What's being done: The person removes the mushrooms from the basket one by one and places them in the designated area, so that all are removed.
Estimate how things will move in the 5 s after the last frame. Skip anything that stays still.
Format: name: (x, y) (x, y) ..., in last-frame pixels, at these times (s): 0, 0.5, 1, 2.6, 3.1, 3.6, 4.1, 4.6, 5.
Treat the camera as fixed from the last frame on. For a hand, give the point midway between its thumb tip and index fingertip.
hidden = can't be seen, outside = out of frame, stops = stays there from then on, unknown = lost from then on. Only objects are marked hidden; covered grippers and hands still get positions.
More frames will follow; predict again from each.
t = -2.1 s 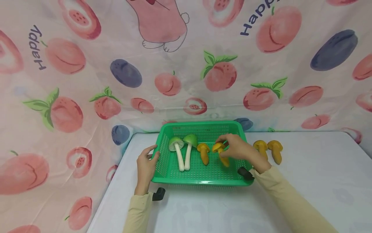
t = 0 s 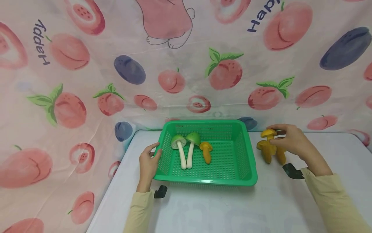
bright yellow mushroom: (271, 140) (281, 141) (290, 145) hidden hidden (295, 151) stops
right hand: (268, 135) (278, 135) (289, 140) unknown

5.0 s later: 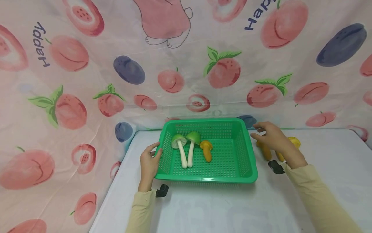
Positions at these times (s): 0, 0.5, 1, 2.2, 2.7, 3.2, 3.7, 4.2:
right hand: (252, 131) (240, 131) (231, 131) (213, 140) (208, 143) stops

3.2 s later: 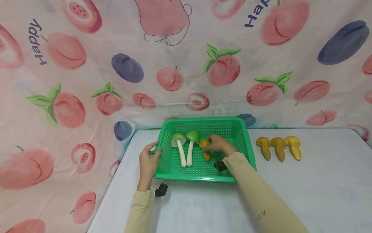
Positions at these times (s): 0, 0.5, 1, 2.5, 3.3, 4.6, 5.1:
ochre yellow mushroom: (206, 150) (205, 149) (205, 150) (214, 145) (227, 139) (254, 137) (270, 138)
right hand: (207, 145) (206, 145) (207, 145) (214, 140) (226, 136) (255, 133) (270, 135)

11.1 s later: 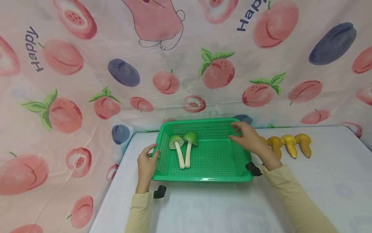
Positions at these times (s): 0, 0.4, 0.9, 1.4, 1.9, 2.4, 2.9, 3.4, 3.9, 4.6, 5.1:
right hand: (230, 131) (226, 132) (220, 134) (214, 136) (205, 138) (198, 144) (194, 147) (191, 148) (192, 148) (195, 149) (195, 148)

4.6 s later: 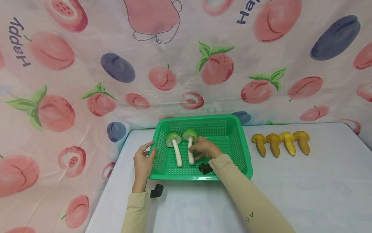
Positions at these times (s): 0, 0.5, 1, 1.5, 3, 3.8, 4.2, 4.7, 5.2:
green-capped mushroom with white stem: (190, 144) (190, 144) (189, 143) (192, 138) (211, 132) (232, 135) (243, 138) (255, 141) (264, 147)
right hand: (193, 147) (193, 146) (191, 143) (194, 140) (214, 134) (233, 137) (244, 140) (255, 144) (264, 149)

